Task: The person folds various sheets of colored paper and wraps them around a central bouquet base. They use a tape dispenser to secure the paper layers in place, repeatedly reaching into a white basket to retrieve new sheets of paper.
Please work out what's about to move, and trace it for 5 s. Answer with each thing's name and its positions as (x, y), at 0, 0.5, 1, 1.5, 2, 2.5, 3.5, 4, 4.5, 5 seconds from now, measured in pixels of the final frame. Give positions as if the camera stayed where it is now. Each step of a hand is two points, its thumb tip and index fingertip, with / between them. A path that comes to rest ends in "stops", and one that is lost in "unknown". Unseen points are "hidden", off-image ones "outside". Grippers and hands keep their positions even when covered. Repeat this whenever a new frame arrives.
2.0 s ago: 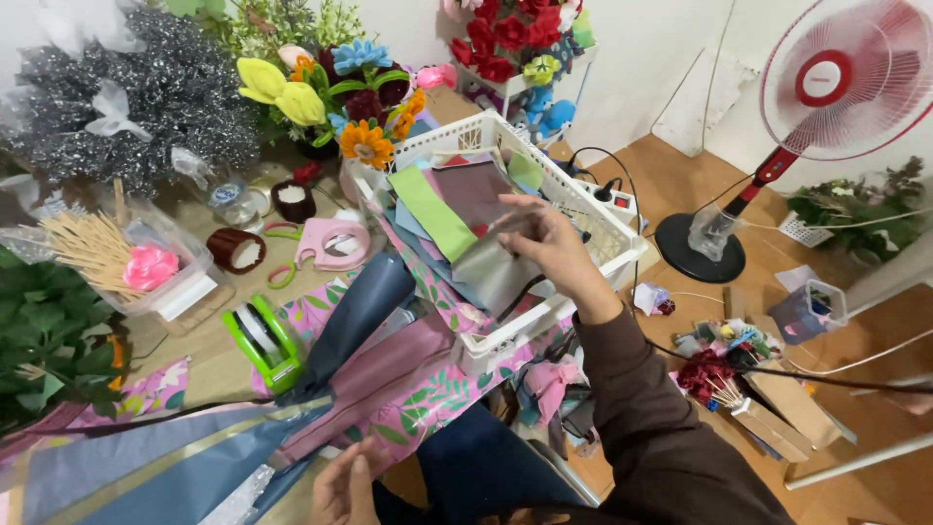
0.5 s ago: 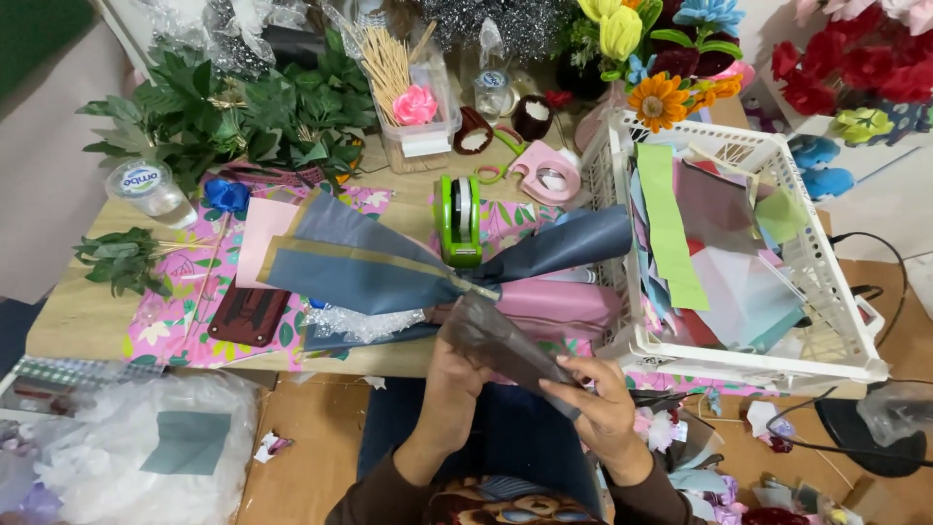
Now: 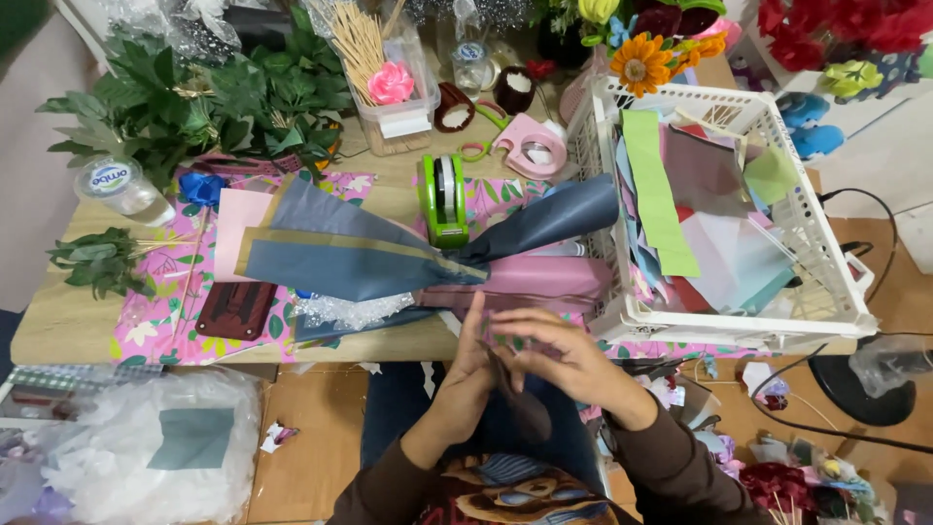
dark gray paper sheet: (518, 391) (532, 363) (514, 365) (512, 338) (464, 267) (463, 256) (475, 256) (467, 259) (483, 249) (489, 244)
bouquet wrapped in blue, pink and gold paper: (426, 268) (426, 268) (426, 268) (426, 268) (411, 257) (410, 250) stops
left hand: (501, 360)/(478, 296) (484, 375)/(488, 335) (492, 364)/(493, 353) (477, 342)/(480, 330) (442, 275)/(441, 253) (435, 270)/(437, 245) (449, 262)/(458, 249) (445, 260)/(451, 257) stops
right hand: (519, 352)/(497, 327) (529, 350)/(527, 346) (512, 368)/(502, 360) (497, 347)/(496, 341) (473, 265)/(468, 255) (472, 254)/(468, 236) (472, 251)/(466, 237) (465, 251)/(470, 228) (458, 227)/(479, 210) (453, 210)/(465, 198)

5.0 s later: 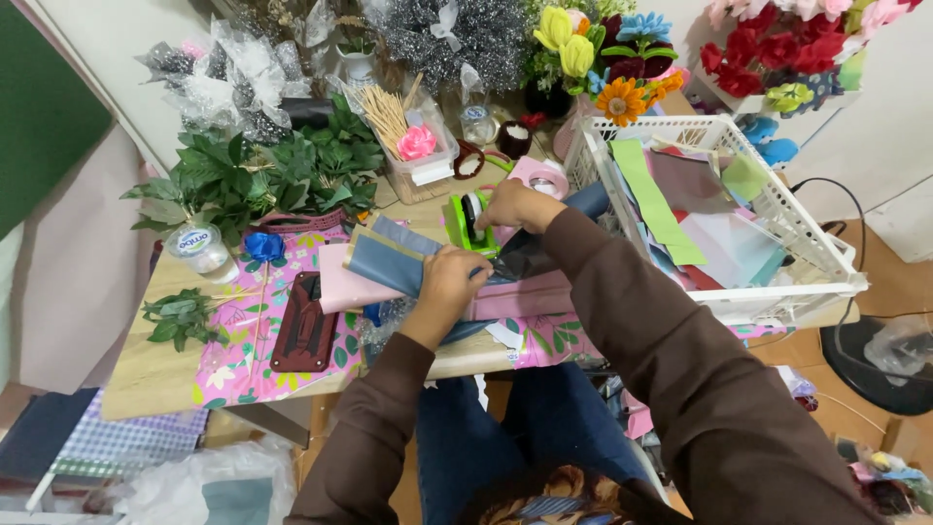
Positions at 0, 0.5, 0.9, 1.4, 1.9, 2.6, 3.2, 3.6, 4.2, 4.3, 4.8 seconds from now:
dark gray paper sheet: (523, 257) (564, 243) (552, 251) (549, 252) (553, 251) (571, 257) (573, 258) (570, 256) (522, 283) (520, 283) (531, 287)
bouquet wrapped in blue, pink and gold paper: (455, 274) (457, 275) (453, 274) (452, 275) (453, 279) (454, 288) (455, 290) stops
left hand: (487, 272)/(488, 269) (489, 271)/(489, 271) (488, 269)/(486, 270) (489, 269)/(484, 269) (489, 285)/(487, 268) (495, 294)/(494, 276) (494, 294)/(493, 277) (495, 294)/(494, 278) (498, 296)/(495, 280) (498, 296)/(495, 280) (498, 296)/(506, 281)
right hand: (488, 233)/(495, 223) (507, 275)/(506, 281) (498, 300)/(493, 300) (490, 300)/(487, 302) (494, 288)/(505, 290) (491, 260)/(503, 253) (487, 263)/(504, 255) (483, 261)/(502, 253) (489, 265)/(505, 255) (486, 264)/(502, 256) (495, 251)/(493, 252)

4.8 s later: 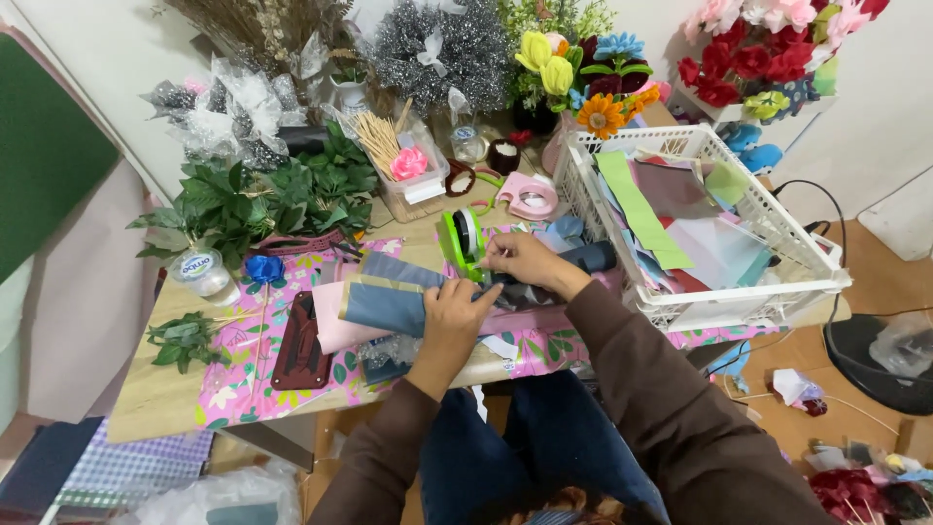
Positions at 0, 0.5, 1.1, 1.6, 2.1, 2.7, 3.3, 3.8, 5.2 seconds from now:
dark gray paper sheet: (522, 295) (523, 297) (522, 300) (516, 309) (520, 317) (562, 283) (538, 256) (564, 353) (523, 322)
bouquet wrapped in blue, pink and gold paper: (452, 306) (449, 309) (447, 313) (447, 321) (448, 322) (448, 300) (444, 283) (469, 316) (426, 317)
left hand: (490, 304)/(497, 289) (477, 298)/(497, 286) (476, 299)/(495, 287) (483, 306)/(498, 290) (489, 306)/(498, 297) (481, 305)/(478, 279) (472, 287)/(471, 254) (468, 254)/(464, 228) (449, 339)/(469, 288)
right hand: (485, 261)/(483, 262) (475, 258)/(471, 257) (470, 259)/(469, 260) (470, 285)/(476, 281) (464, 282)/(489, 296) (497, 299)/(491, 284) (528, 334)/(520, 289) (550, 311)/(533, 275) (518, 283)/(494, 253)

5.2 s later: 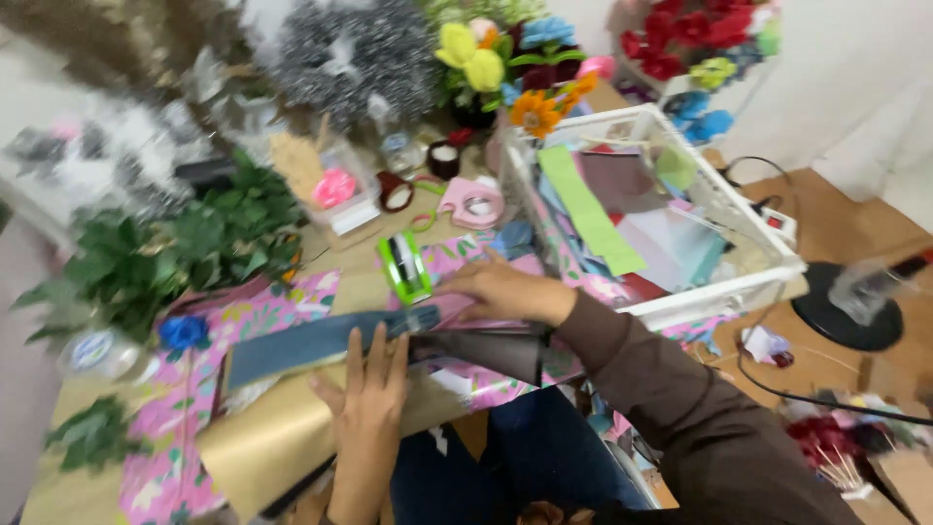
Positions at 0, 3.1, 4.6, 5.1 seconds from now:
pink paper sheet: hidden (720, 61) (482, 449) (468, 449)
left hand: (392, 393)/(405, 336) (493, 420)/(500, 401) (447, 491)/(464, 478) (428, 488)/(444, 481)
right hand: (461, 320)/(432, 289) (740, 115)/(740, 115) (629, 358)/(565, 336) (562, 390)/(511, 409)

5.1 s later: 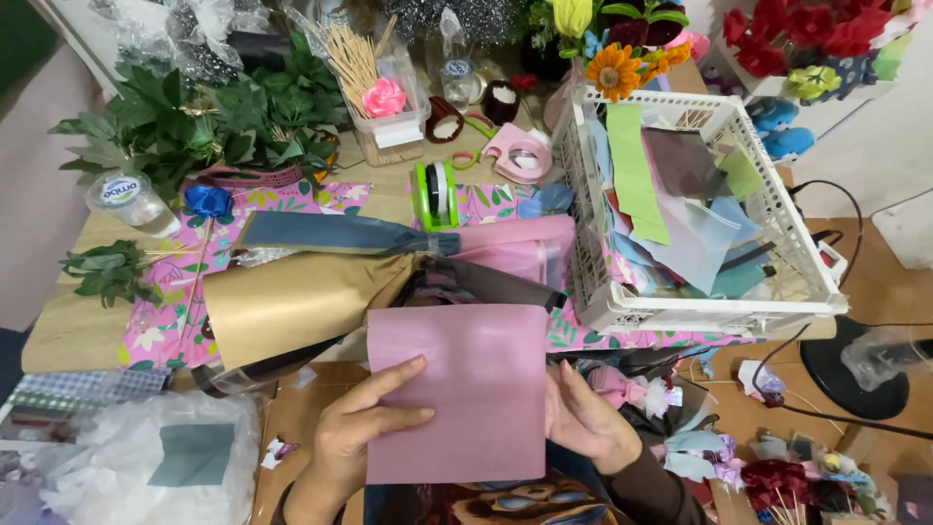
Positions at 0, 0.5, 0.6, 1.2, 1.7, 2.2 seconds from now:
pink paper sheet: (456, 394) (480, 374) (488, 354) (488, 376) (485, 376) (488, 394)
left hand: (411, 418)/(428, 416) (393, 371)/(398, 356) (383, 354)/(368, 312) (419, 367)/(382, 332) (464, 381)/(441, 342) (479, 400)/(480, 381)
right hand: (561, 364)/(505, 368) (596, 357)/(597, 367) (608, 355)/(602, 367) (610, 377)/(581, 375) (501, 381)/(499, 367) (485, 400)/(481, 406)

